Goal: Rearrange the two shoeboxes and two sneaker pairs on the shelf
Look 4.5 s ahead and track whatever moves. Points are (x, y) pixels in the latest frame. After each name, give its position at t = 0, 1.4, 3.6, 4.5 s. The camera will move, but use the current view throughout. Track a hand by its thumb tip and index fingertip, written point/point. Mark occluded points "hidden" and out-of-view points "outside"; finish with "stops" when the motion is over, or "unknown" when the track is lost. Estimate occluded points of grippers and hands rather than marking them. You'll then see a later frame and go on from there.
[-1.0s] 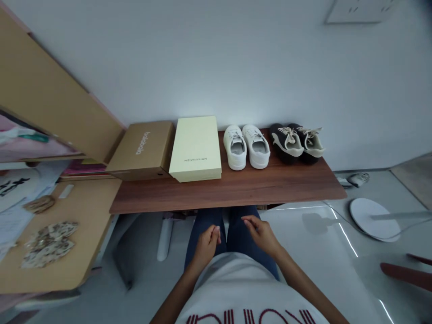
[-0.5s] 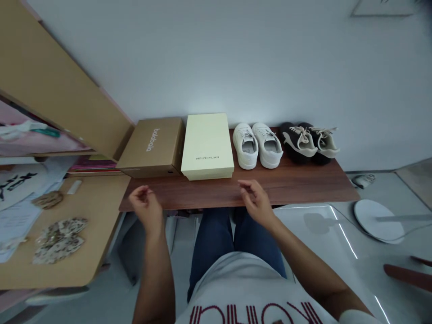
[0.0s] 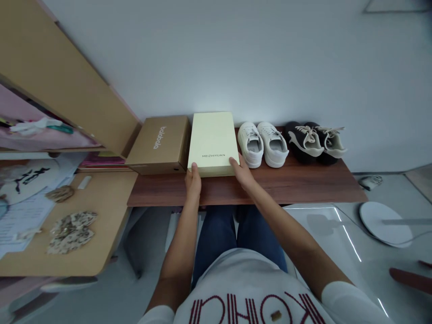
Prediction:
pale yellow shoebox: (213, 144) (218, 144) (218, 144) (222, 146)
left hand: (194, 163)/(195, 162) (241, 178)/(232, 164) (305, 196)/(293, 179) (134, 179)/(124, 180)

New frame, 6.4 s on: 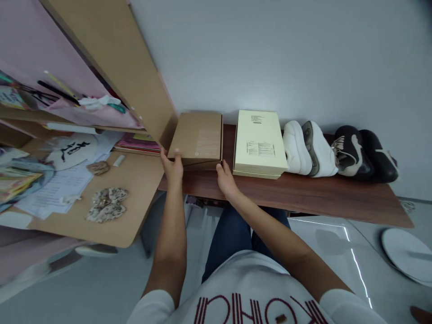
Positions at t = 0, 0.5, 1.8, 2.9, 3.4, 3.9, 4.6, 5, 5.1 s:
brown cardboard shoebox: (196, 140) (200, 135) (200, 138) (200, 136) (199, 136) (198, 136) (182, 129) (189, 130) (188, 131)
left hand: (178, 151)/(165, 147) (171, 144)/(167, 142) (182, 192)/(184, 190) unknown
right hand: (217, 165)/(220, 160) (218, 161)/(222, 156) (223, 187)/(223, 184) (218, 144)/(226, 147) (215, 145)/(226, 145) (216, 146)/(218, 143) (203, 149)/(207, 145) unknown

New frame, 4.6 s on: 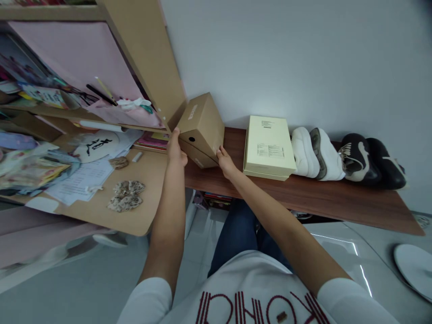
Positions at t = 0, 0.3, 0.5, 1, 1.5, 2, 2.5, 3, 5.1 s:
brown cardboard shoebox: (200, 129) (207, 130) (207, 130) (218, 129) (207, 126) (209, 134) stops
pale yellow shoebox: (269, 147) (269, 147) (269, 147) (269, 147) (269, 147) (269, 147) (269, 147) (269, 147) (256, 137)
left hand: (176, 127)/(181, 126) (182, 129)/(189, 127) (174, 133)/(192, 130) unknown

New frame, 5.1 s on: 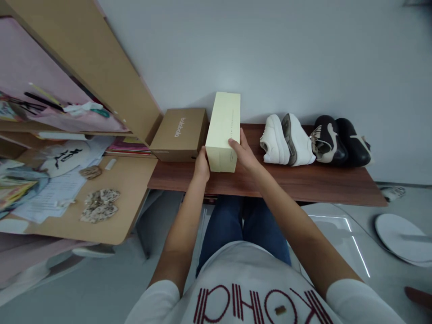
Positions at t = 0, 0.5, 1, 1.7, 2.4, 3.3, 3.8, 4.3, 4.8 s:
pale yellow shoebox: (223, 131) (236, 130) (233, 136) (231, 138) stops
white sneaker: (275, 141) (275, 141) (275, 141) (275, 141) (274, 140) (272, 138) (266, 136) (261, 137) (259, 139)
white sneaker: (298, 141) (298, 141) (298, 141) (298, 141) hidden (299, 142) (293, 140) (282, 140) (285, 140)
left hand: (205, 145)/(214, 146) (213, 149)/(213, 149) (216, 148)/(210, 142) (217, 151)/(205, 144) (277, 161)/(262, 148) (280, 159)/(280, 151) (276, 154)/(280, 150) (272, 153)/(275, 150) (295, 152)/(297, 142)
right hand: (232, 137)/(238, 124) (263, 147)/(263, 138) (254, 159)/(248, 155) (258, 161)/(254, 154) unknown

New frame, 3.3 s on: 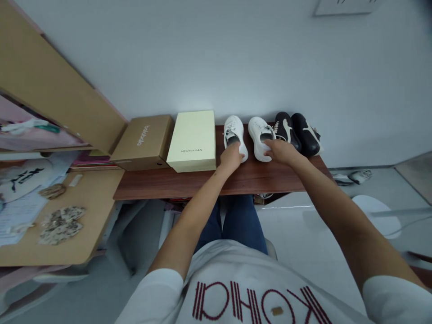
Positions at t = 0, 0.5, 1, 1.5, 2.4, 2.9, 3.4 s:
white sneaker: (261, 139) (256, 138) (247, 139) stops
black sneaker with cream stripe: (286, 131) (286, 131) (286, 131) (286, 131) (281, 131) (279, 134) (276, 133)
black sneaker with cream stripe: (306, 135) (306, 135) (306, 135) (306, 135) (313, 133) (303, 130) (296, 132)
left hand: (243, 157)/(242, 149) (238, 153)/(242, 148) (235, 152)/(239, 149) (252, 149)/(254, 139) (290, 152)/(287, 149) stops
right hand: (266, 155)/(264, 146) (259, 154)/(257, 147) (251, 154)/(249, 148) (265, 146)/(264, 140) (306, 150)/(310, 146) (305, 152)/(303, 145) (298, 153)/(296, 145)

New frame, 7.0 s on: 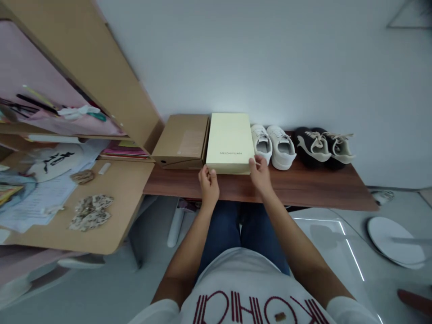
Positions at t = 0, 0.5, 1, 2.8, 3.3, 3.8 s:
pale yellow shoebox: (230, 143) (241, 142) (229, 146) (233, 143) stops
black sneaker with cream stripe: (313, 147) (313, 147) (313, 147) (316, 143) (324, 143) (319, 146)
black sneaker with cream stripe: (337, 149) (337, 149) (337, 149) hidden (345, 146) (342, 147)
left hand: (208, 171)/(204, 164) (252, 175)/(238, 154) (220, 167)/(209, 158) (333, 157)/(327, 154) (326, 166)/(311, 154) (231, 184)/(221, 175)
right hand: (253, 161)/(255, 157) (261, 166)/(252, 166) (252, 167)/(247, 167) unknown

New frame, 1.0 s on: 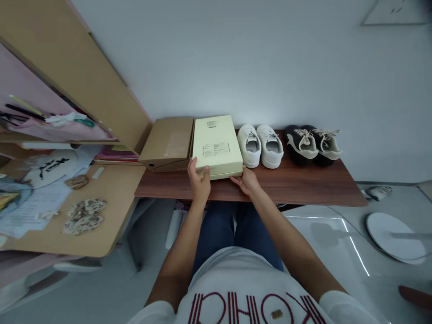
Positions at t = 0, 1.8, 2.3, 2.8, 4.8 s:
black sneaker with cream stripe: (301, 145) (304, 140) (312, 140) (307, 142) (307, 142)
black sneaker with cream stripe: (325, 147) hidden (334, 142) (329, 143) (329, 143)
left hand: (206, 168)/(196, 159) (321, 153)/(315, 150) (315, 162)/(300, 151) (219, 184)/(210, 175) (131, 149)/(146, 149)

